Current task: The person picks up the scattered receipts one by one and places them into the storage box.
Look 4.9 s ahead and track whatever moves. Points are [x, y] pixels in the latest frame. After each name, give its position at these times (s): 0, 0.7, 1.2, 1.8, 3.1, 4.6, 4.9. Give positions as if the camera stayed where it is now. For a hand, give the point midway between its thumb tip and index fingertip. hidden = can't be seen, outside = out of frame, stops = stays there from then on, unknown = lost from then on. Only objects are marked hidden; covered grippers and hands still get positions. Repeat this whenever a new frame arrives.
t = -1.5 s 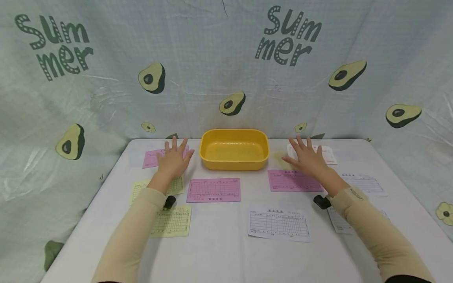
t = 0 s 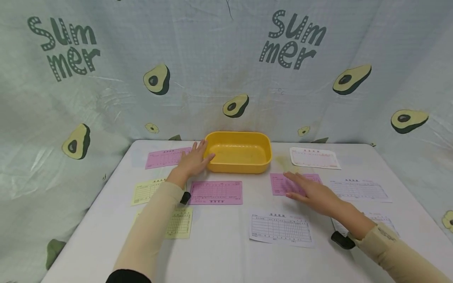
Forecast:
white receipt with dark grid: [281, 229] [281, 229] [281, 229] [281, 229] [281, 221] [260, 163] [255, 156]
right hand: [282, 184] [290, 213] [295, 223] [296, 223] [296, 202] [278, 153] [272, 147]

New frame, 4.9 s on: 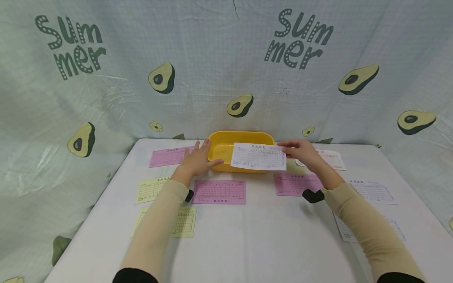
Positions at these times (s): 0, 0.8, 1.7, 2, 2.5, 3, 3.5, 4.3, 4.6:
white receipt with dark grid: [259, 156] [243, 148] [238, 151] [238, 152] stops
right hand: [277, 147] [260, 139] [251, 139] [250, 139] [252, 140] [252, 139] [259, 141] [291, 157] [299, 163]

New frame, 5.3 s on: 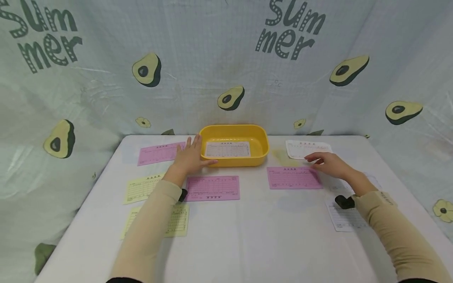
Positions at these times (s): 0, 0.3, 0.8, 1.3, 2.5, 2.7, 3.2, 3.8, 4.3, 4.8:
pink receipt: [294, 178] [294, 178] [294, 178] [297, 178] [297, 178] [297, 177] [300, 176] [306, 167] [306, 159] [302, 150]
right hand: [305, 163] [309, 165] [309, 170] [310, 172] [309, 168] [309, 166] [312, 161] [319, 153] [319, 145] [315, 138]

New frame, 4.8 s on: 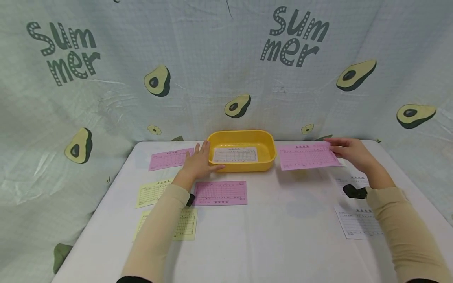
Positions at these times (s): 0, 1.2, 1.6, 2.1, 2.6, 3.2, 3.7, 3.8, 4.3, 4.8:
pink receipt: [308, 156] [276, 141] [264, 142] [251, 146] [244, 150] [241, 153] stops
right hand: [323, 143] [295, 134] [283, 134] [271, 136] [261, 138] [255, 140] [257, 139] [258, 138] [264, 133] [280, 132]

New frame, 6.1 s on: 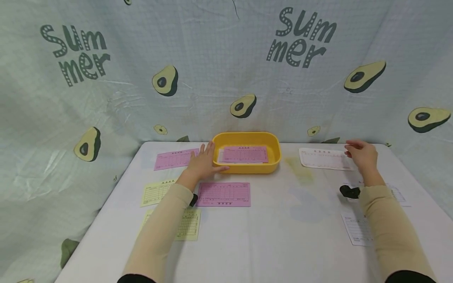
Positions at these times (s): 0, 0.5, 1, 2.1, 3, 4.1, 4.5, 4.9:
white receipt with red print: [326, 159] [326, 159] [325, 158] [325, 160] [330, 155] [316, 144] [305, 143] [288, 142]
right hand: [344, 144] [349, 155] [345, 157] [344, 157] [350, 151] [337, 140] [326, 138] [308, 140]

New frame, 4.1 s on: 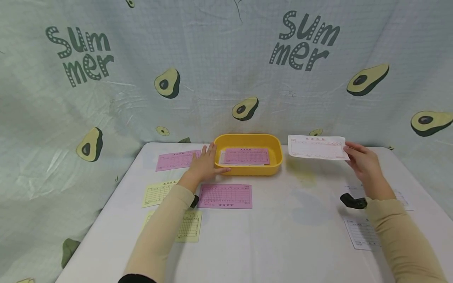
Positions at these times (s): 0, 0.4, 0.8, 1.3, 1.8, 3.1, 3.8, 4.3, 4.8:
white receipt with red print: [318, 148] [307, 146] [289, 145] [268, 144] [255, 147] [241, 159] stops
right hand: [340, 144] [328, 142] [311, 144] [291, 145] [277, 143] [267, 141] [271, 141] [268, 152] [264, 166]

